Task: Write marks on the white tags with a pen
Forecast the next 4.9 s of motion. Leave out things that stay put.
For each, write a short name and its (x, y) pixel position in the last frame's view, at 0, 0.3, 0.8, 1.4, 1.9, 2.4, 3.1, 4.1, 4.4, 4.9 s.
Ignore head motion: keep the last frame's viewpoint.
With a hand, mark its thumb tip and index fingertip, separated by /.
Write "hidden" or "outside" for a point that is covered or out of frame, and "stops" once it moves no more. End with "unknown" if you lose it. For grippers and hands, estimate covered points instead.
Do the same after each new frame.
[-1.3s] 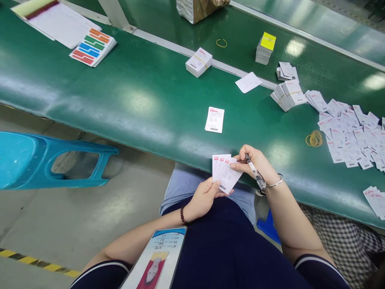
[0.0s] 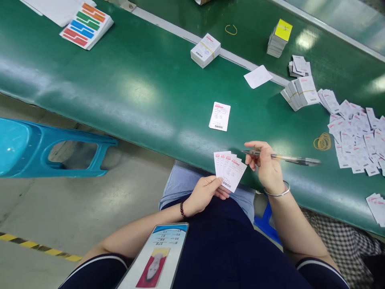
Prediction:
clear pen with black grip: (282, 157) (259, 160) (247, 165) (244, 165) (244, 166) (253, 165) (248, 166) (255, 168) stops
right hand: (265, 149)/(248, 145) (234, 161)/(229, 156) (226, 165)/(226, 165) (224, 164)/(223, 164) (225, 165)/(224, 166) (229, 165)/(229, 164) (228, 166)/(228, 166) (232, 168)/(232, 166) stops

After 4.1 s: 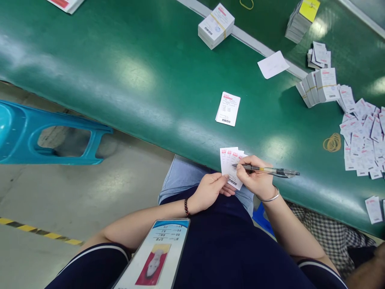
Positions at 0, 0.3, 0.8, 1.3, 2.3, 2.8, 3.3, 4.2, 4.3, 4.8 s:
clear pen with black grip: (266, 170) (264, 170) (263, 171) (272, 170) (267, 174) (281, 169) (306, 184) (356, 206) (348, 200) (273, 142)
bunch of white printed tags: (232, 167) (232, 167) (233, 167) (233, 167) (233, 167) (234, 167) (263, 180) (330, 197) (326, 193) (330, 197)
left hand: (230, 175)/(232, 185) (230, 175)/(232, 186) (230, 175)/(232, 186) (230, 175)/(232, 186) (230, 176)/(233, 186) (230, 175)/(233, 185) (256, 193)/(252, 198) (318, 222)/(313, 213) (318, 222)/(312, 213) (307, 263)/(294, 239)
right hand: (240, 167)/(241, 166) (238, 167)/(239, 166) (239, 168)/(240, 168) (244, 167)/(245, 166) (243, 170)/(243, 169) (255, 163)/(254, 158) (277, 175)/(288, 170) (338, 192)/(350, 190) (337, 193)/(351, 193) (261, 141)/(272, 136)

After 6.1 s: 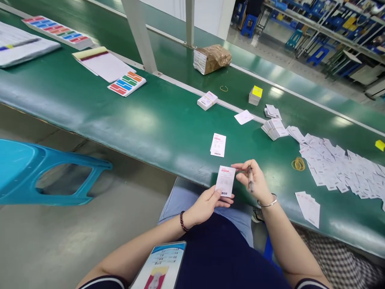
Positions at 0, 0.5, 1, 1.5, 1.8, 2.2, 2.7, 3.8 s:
clear pen with black grip: (250, 178) (253, 183) (256, 188) (252, 191) (250, 185) (250, 183) (243, 176) (241, 179)
bunch of white printed tags: (225, 181) (229, 189) (229, 190) (228, 191) (229, 190) (229, 191) (226, 188) (224, 186)
left hand: (224, 188)/(229, 189) (228, 197)/(232, 194) (229, 199)/(231, 196) (228, 196)/(229, 193) (228, 196)/(229, 194) (227, 198)/(229, 200) (224, 192)/(224, 203) (222, 192)/(224, 203)
right hand: (235, 177)/(243, 170) (237, 178)/(245, 174) (240, 183)/(248, 179) (239, 186)/(247, 182) (237, 183)/(245, 178) (233, 183)/(241, 177) (238, 175)/(241, 167) (224, 183)/(224, 181)

